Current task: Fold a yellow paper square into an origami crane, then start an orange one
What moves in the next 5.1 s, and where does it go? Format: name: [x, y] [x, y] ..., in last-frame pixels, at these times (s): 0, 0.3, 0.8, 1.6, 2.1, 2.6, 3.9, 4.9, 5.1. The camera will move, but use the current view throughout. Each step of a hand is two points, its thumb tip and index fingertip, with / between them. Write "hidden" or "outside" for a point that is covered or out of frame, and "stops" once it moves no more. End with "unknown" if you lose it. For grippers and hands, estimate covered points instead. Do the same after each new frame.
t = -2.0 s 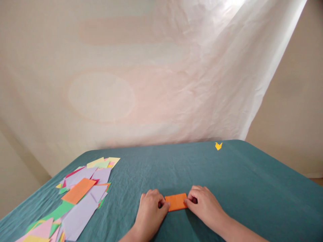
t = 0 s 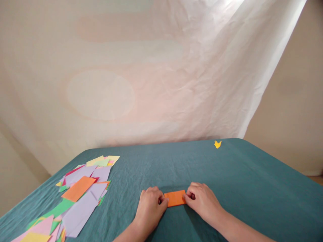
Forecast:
left hand: [165, 198]/[163, 206] [165, 199]/[164, 204] [171, 204]/[176, 210] [168, 210]/[178, 210] [162, 213]/[167, 214] [153, 206]/[155, 214] [145, 199]/[148, 204] stops
right hand: [188, 194]/[190, 203] [188, 195]/[191, 202] [183, 204]/[180, 208] [184, 206]/[179, 209] [187, 204]/[188, 210] [197, 196]/[194, 206] [201, 193]/[194, 199] stops

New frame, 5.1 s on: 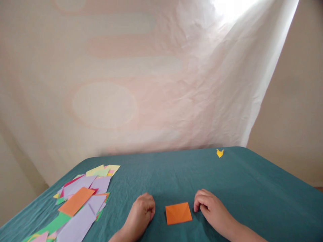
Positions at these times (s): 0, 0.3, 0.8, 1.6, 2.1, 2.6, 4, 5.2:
folded orange origami paper: [178, 213] [178, 213] [179, 216] [179, 212] [178, 187] [179, 202] [177, 186] [177, 186]
left hand: [147, 215]/[151, 220] [148, 209]/[153, 216] [170, 229]/[171, 211] [172, 221]/[176, 222] [175, 190]/[175, 191] [171, 196]/[175, 198] [174, 190]/[171, 194] [174, 190]/[174, 189]
right hand: [205, 206]/[198, 213] [204, 205]/[198, 212] [190, 219]/[187, 209] [190, 223]/[189, 220] [182, 196]/[178, 191] [182, 193]/[179, 189] [183, 190]/[182, 192] [183, 190]/[182, 192]

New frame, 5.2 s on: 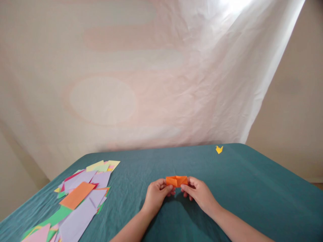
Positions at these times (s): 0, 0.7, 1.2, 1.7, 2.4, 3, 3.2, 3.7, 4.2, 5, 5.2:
folded orange origami paper: [177, 182] [176, 183] [177, 187] [178, 188] [178, 188] [176, 189] [176, 188] [176, 187] [178, 190] [180, 192] [180, 193]
left hand: [173, 185]/[173, 184] [175, 187]/[175, 187] [179, 190]/[178, 191] [181, 194]/[183, 192] [182, 192]/[182, 192] [178, 187]/[178, 189] [177, 186]/[176, 188] [179, 187]/[180, 187] [180, 189]/[181, 192] [181, 189]/[184, 194] [181, 189]/[183, 195]

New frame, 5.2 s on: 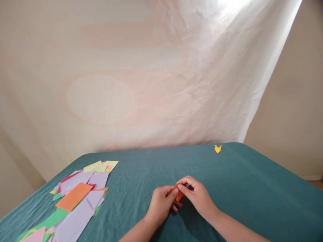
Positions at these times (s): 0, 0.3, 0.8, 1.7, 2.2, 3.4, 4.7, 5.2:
folded orange origami paper: [179, 193] [179, 193] [180, 195] [178, 188] [175, 187] [178, 190] stops
left hand: [180, 189]/[182, 195] [180, 189]/[182, 194] [180, 191]/[181, 202] [179, 187]/[181, 194] [176, 186]/[179, 193] [179, 188]/[181, 197] [175, 189]/[174, 189] [175, 189]/[175, 191]
right hand: [180, 186]/[178, 187] [180, 185]/[178, 188] [181, 185]/[177, 191] [181, 186]/[181, 189] [183, 185]/[182, 181] [182, 186]/[182, 191] stops

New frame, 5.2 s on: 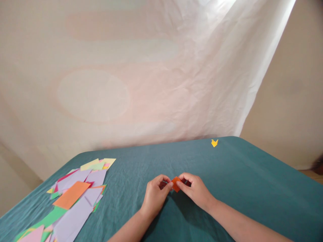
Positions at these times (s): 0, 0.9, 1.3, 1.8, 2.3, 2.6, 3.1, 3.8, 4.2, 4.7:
folded orange origami paper: [176, 184] [175, 186] [176, 187] [174, 189] [178, 194] [178, 195] [171, 188] [175, 185] [172, 180] [175, 178]
left hand: [172, 183]/[172, 186] [172, 183]/[175, 184] [173, 184]/[177, 186] [172, 186]/[174, 184] [174, 189]/[177, 188] [176, 193]/[177, 195] [172, 187]/[173, 187] [174, 183]/[173, 186] [170, 178]/[169, 182] [172, 180]/[172, 184]
right hand: [178, 183]/[178, 187] [178, 184]/[177, 187] [177, 184]/[178, 188] [176, 186]/[175, 187] [177, 186]/[179, 190] [177, 187]/[180, 192] [177, 186]/[179, 191] [176, 187]/[181, 194] [177, 182]/[178, 188] [180, 178]/[180, 183]

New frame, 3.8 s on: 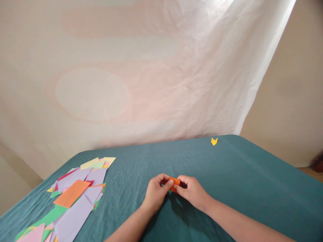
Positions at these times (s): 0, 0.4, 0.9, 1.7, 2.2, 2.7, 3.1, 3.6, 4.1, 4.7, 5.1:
folded orange origami paper: [174, 184] [171, 179] [174, 176] [171, 180] [173, 184] [173, 184] [173, 184] stops
left hand: [173, 181]/[173, 184] [170, 176]/[169, 181] [171, 179]/[171, 183] [173, 180]/[172, 181] [174, 181]/[174, 185] [175, 181]/[175, 184] [177, 182]/[177, 186] [175, 183]/[177, 190] [175, 182]/[174, 186] [172, 179]/[173, 184] [171, 180]/[168, 184]
right hand: [175, 186]/[180, 192] [177, 181]/[178, 186] [179, 176]/[179, 181] [177, 179]/[177, 184] [178, 179]/[173, 177] [177, 179]/[174, 178] [177, 180]/[175, 180] [177, 180]/[177, 183] [177, 182]/[180, 186] stops

